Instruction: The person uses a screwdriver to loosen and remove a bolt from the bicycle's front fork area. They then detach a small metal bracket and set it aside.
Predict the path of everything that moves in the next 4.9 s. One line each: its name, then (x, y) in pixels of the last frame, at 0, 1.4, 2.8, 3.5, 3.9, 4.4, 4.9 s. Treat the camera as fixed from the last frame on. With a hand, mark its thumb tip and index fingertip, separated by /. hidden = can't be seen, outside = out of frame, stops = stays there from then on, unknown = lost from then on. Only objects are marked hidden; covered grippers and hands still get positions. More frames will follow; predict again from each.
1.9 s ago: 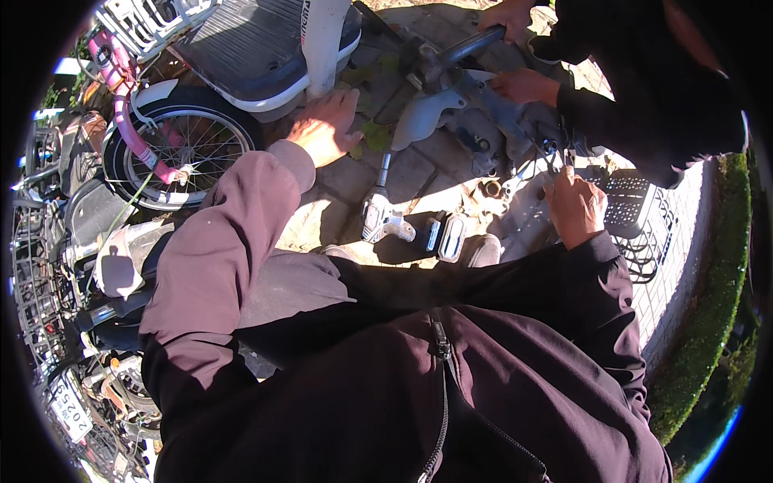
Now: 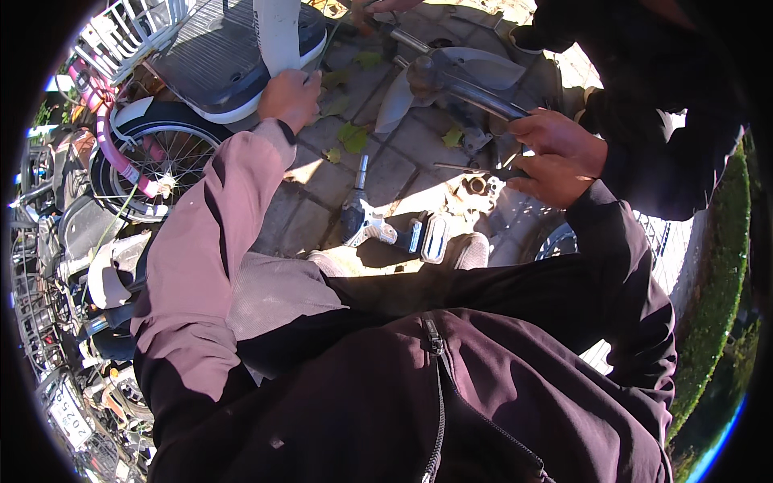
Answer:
long screwdriver with dark handle: (493, 173) (489, 220) (485, 223) (502, 206) (486, 248) (467, 241) (483, 258)
left hand: (322, 76)/(313, 95) (306, 92)/(301, 88) (299, 96)/(302, 94) (306, 114)/(301, 99) (327, 100)/(339, 78) (329, 93)/(340, 73) (321, 148)/(320, 140)
right hand: (515, 187)/(522, 173) (515, 233)/(526, 223) (517, 232)/(526, 221) (526, 222)/(532, 217) (509, 262)/(515, 266) (496, 266)/(504, 277) (497, 283)/(505, 288)

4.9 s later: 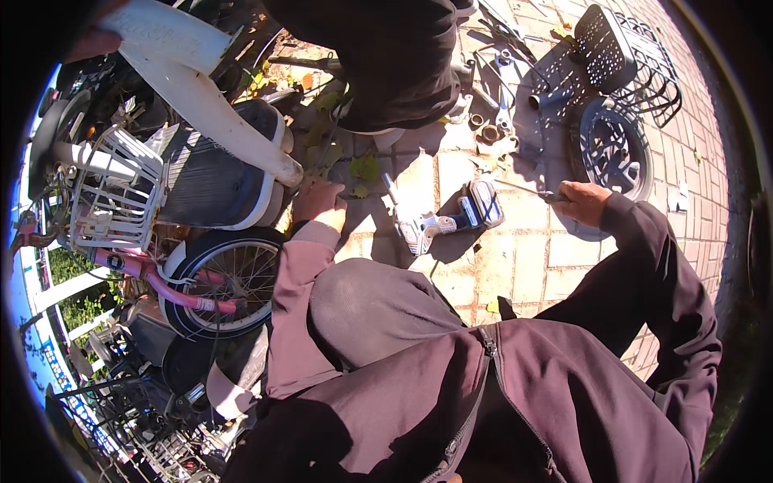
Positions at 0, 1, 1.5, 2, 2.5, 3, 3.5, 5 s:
long screwdriver with dark handle: (534, 192) (596, 259) (598, 265) (599, 274) (603, 278) (604, 280) (603, 281) (555, 211)
left hand: (343, 194)/(339, 188) (442, 263)/(446, 252) (449, 259)/(452, 248) (461, 257)/(457, 245) (457, 257)/(458, 245) (456, 257)/(458, 246) (464, 256)/(463, 246) (488, 286)/(494, 270)
right hand: (560, 206)/(571, 206) (613, 265)/(617, 248) (617, 271)/(619, 255) (618, 278)/(619, 262) (621, 280)/(622, 264) (621, 282)/(622, 265) (621, 282)/(621, 267) (571, 224)/(571, 214)

